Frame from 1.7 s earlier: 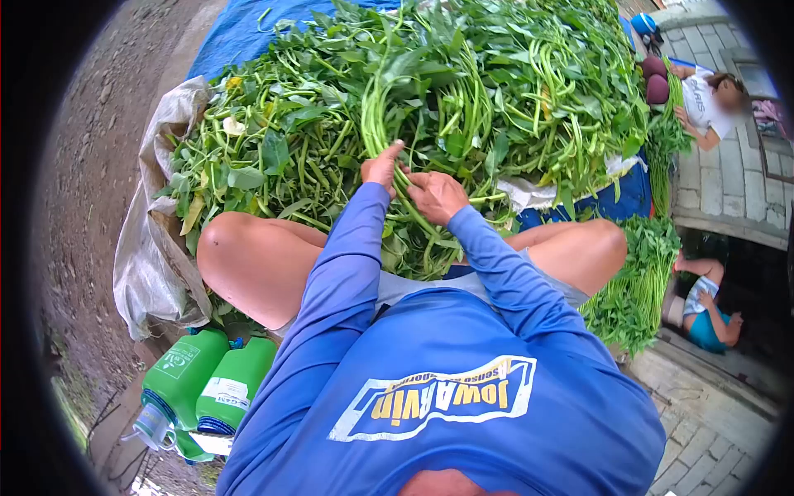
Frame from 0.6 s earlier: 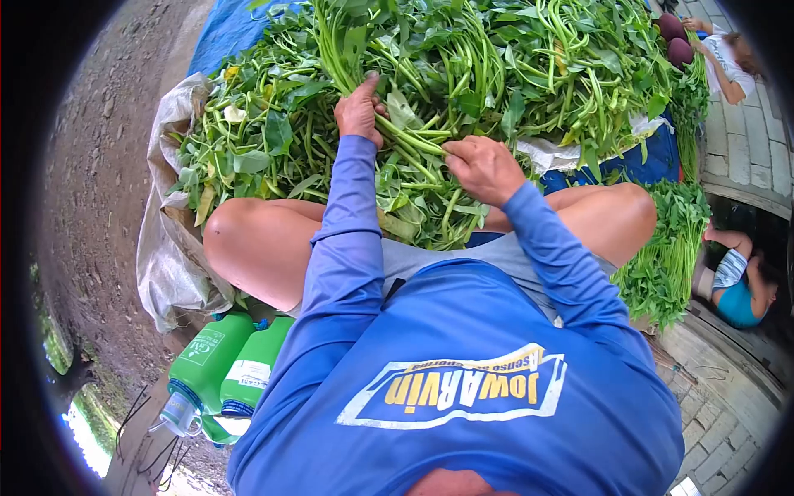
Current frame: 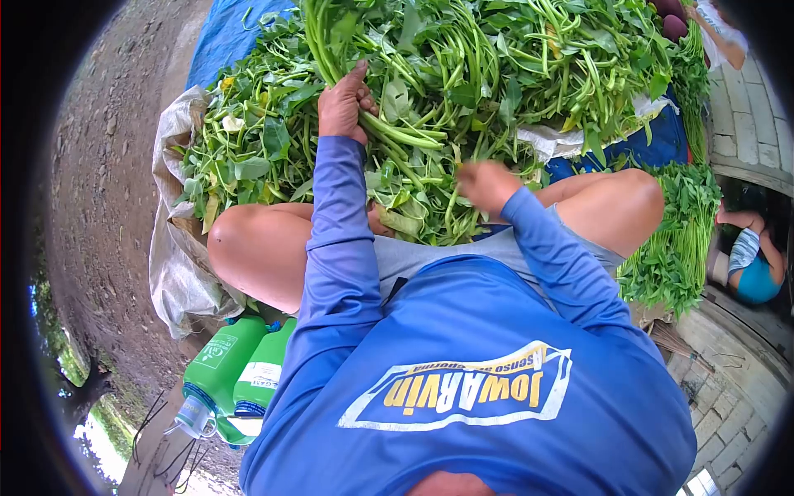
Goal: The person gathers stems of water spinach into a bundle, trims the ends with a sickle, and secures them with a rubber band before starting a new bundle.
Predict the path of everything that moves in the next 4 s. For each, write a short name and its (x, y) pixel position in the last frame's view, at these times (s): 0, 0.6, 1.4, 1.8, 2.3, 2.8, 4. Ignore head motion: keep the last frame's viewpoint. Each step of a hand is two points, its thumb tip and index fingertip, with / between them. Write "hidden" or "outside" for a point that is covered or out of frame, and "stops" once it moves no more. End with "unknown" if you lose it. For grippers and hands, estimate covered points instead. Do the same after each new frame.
bundle of water spinach: (330, 68) (323, 53) (374, 38) (374, 55) (270, 75) (249, 50) (354, 78)
left hand: (365, 63)/(358, 79) (357, 62)/(353, 76) (390, 76)/(379, 98) (403, 98)/(393, 103) (308, 77)/(305, 90) (289, 57)/(289, 77) (392, 87)/(388, 106)
right hand: (461, 181)/(463, 184) (457, 175)/(469, 182) (402, 47)/(408, 40) (399, 75)/(399, 64) (424, 104)/(427, 84) (364, 7)/(364, 8) (470, 10)/outside

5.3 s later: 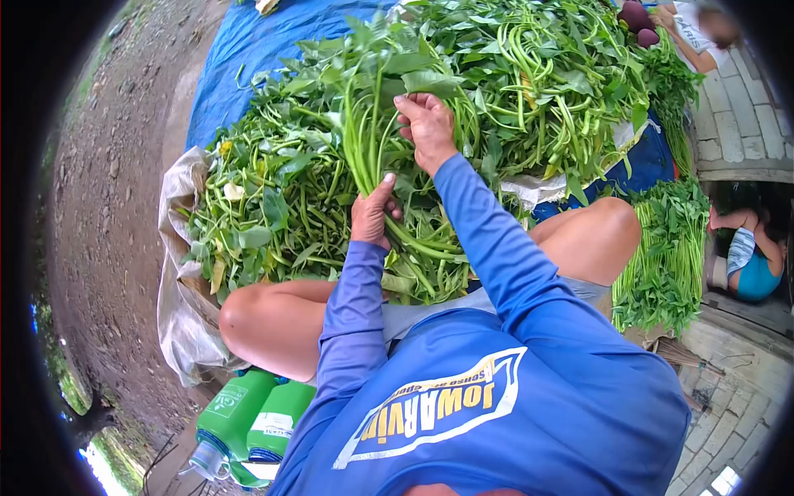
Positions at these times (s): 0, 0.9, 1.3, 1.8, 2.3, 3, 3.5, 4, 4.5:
bundle of water spinach: (365, 146) (325, 162) (337, 141) (348, 145) (362, 162) (344, 152) (349, 143) (359, 141) (366, 160)
water spinach stem: hidden hidden (458, 94) (475, 63) (382, 177) hidden hidden hidden hidden
water spinach stem: hidden hidden hidden hidden hidden (465, 111) (464, 88) (509, 72) (398, 118)
left hand: (389, 176)/(387, 187) (350, 175)/(360, 195) (363, 157)/(368, 174) (376, 163)/(380, 174) (373, 174)/(390, 185) (378, 168)/(373, 175) (383, 163)/(381, 168) (389, 166)/(391, 173) (388, 172)/(396, 181)
right hand: (397, 101)/(404, 103) (378, 101)/(380, 108) (467, 122)/(472, 122) (496, 108)/(495, 96) (413, 210)/(412, 202) (464, 138)/(469, 137) (479, 104)/(481, 102) (521, 102)/(520, 89) (427, 162)/(428, 149)

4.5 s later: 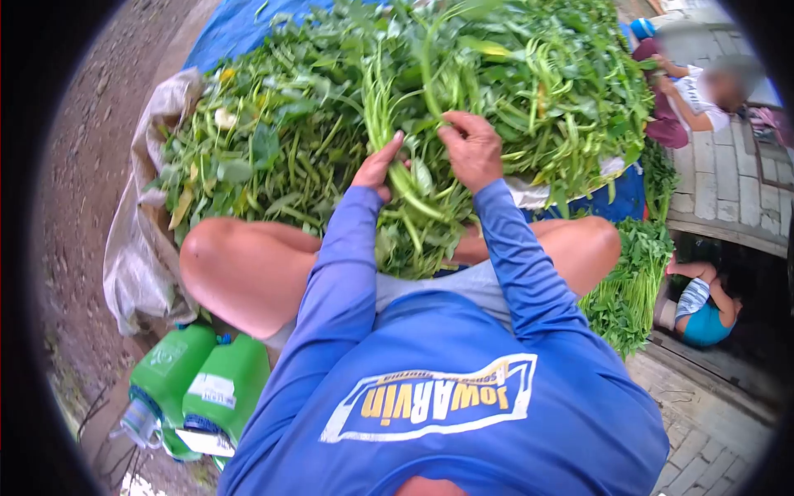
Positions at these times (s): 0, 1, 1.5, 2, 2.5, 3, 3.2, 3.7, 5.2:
bundle of water spinach: (378, 118) (379, 126) (377, 122) (376, 117) (378, 115) (379, 117) (378, 119) (375, 99) (316, 76)
water spinach stem: hidden hidden hidden (446, 93) (531, 51) (404, 126) hidden hidden hidden
left hand: (398, 136)/(401, 147) (405, 146)/(404, 156) (404, 139)/(402, 148) (405, 140)/(401, 148) (406, 141)/(403, 151) (398, 135)/(408, 147) (399, 135)/(402, 144) (397, 112)/(390, 118) (350, 87)/(346, 94)
right hand: (444, 134)/(447, 122) (393, 136)/(399, 137) (414, 130)/(414, 125) (461, 115)/(461, 120) (532, 80)/(526, 77) (399, 151)/(402, 151) (399, 158)/(402, 157) (485, 175)/(479, 167) (443, 211)/(447, 194)

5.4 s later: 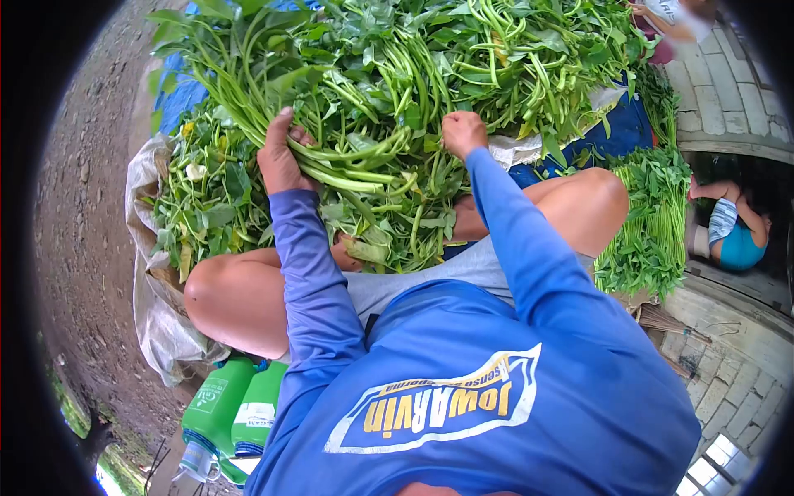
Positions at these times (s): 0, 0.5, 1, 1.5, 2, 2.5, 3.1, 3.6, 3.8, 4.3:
bundle of water spinach: (254, 105) (277, 98) (301, 104) (312, 100) (328, 126) (329, 130) (303, 117) (329, 100) (313, 106) (269, 104)
water spinach stem: (439, 87) (436, 59) (493, 26) (441, 23) (351, 142) hidden hidden hidden hidden hidden
left hand: (286, 111)/(286, 117) (313, 107)/(311, 115) (333, 117)/(336, 123) (345, 120)/(348, 126) (343, 138)/(356, 144) (363, 144)/(353, 151) (333, 124)/(336, 132) (358, 128)/(360, 135) (348, 126)/(350, 132) (301, 119)/(303, 126)
right hand: (443, 125)/(444, 124) (451, 86)/(454, 82) (523, 66)/(506, 54) (484, 78)/(479, 56) (390, 184)/(385, 177) (378, 199)/(378, 186) (428, 239)/(418, 227) (377, 110)/(373, 116) (397, 151)/(388, 162) (435, 121)/(436, 124)

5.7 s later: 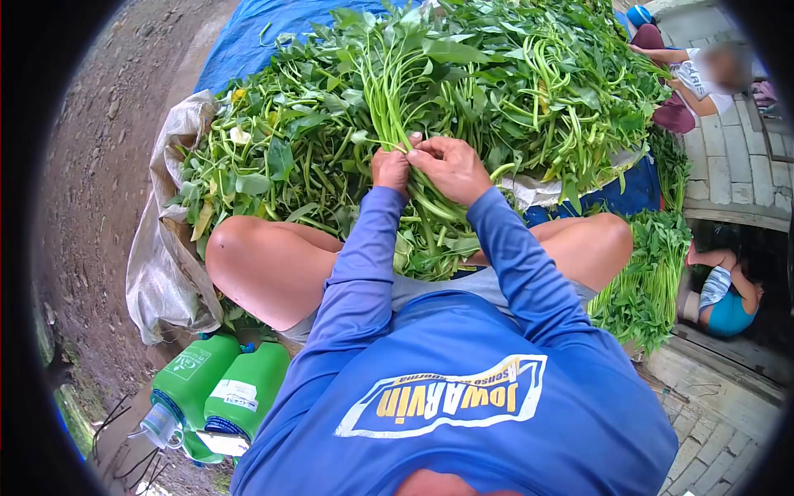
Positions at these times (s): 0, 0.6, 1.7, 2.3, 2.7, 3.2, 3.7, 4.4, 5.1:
bundle of water spinach: (390, 114) (383, 107) (386, 117) (381, 127) (358, 103) (364, 99) (347, 96) (358, 101) (349, 102)
left hand: (414, 136)/(413, 139) (404, 140)/(400, 143) (403, 141)/(415, 152) (406, 146)/(407, 152) (394, 117)/(388, 122) (398, 115)/(393, 115) (384, 114)/(380, 109) (392, 119)/(382, 114) (384, 114)/(377, 112)
right hand: (415, 156)/(421, 156) (401, 145)/(415, 143) (418, 142)/(418, 137) (405, 168)/(408, 168) (437, 258)/(436, 253) (460, 213)/(461, 203) (487, 169)/(480, 153) (428, 238)/(433, 241) (431, 181)/(429, 175)

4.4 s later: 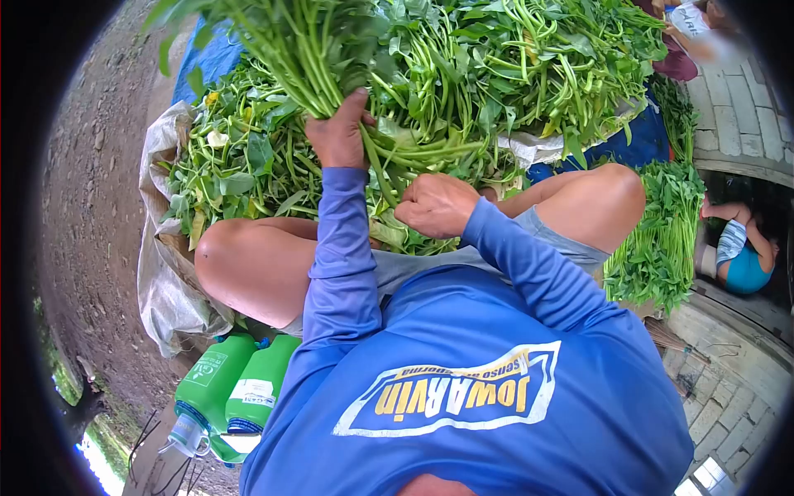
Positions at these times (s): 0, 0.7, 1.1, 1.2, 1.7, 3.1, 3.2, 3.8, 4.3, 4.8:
bundle of water spinach: (316, 81) (305, 85) (240, 94) (244, 89) (250, 80) (261, 95) (275, 92) (334, 100) (343, 111) (341, 115)
water spinach stem: hidden hidden hidden hidden (439, 64) (458, 88) (471, 75) (539, 29) (370, 78) hidden
left hand: (357, 92)/(346, 89) (346, 89)/(339, 89) (283, 85)/(281, 91) (284, 83)/(283, 90) (289, 80)/(280, 84) (300, 102)/(298, 109) (312, 102)/(312, 109) (369, 117)/(369, 125) (369, 118)/(379, 130) (375, 128)/(373, 129)
right hand: (416, 213)/(423, 214) (406, 152)/(403, 146) (444, 179)/(438, 176) (453, 123)/(454, 121) (421, 82)/(448, 82) (484, 103)/(474, 105) (501, 99)/(489, 99) (549, 53)/(542, 46) (397, 116)/(398, 107) (393, 154)/(395, 145)

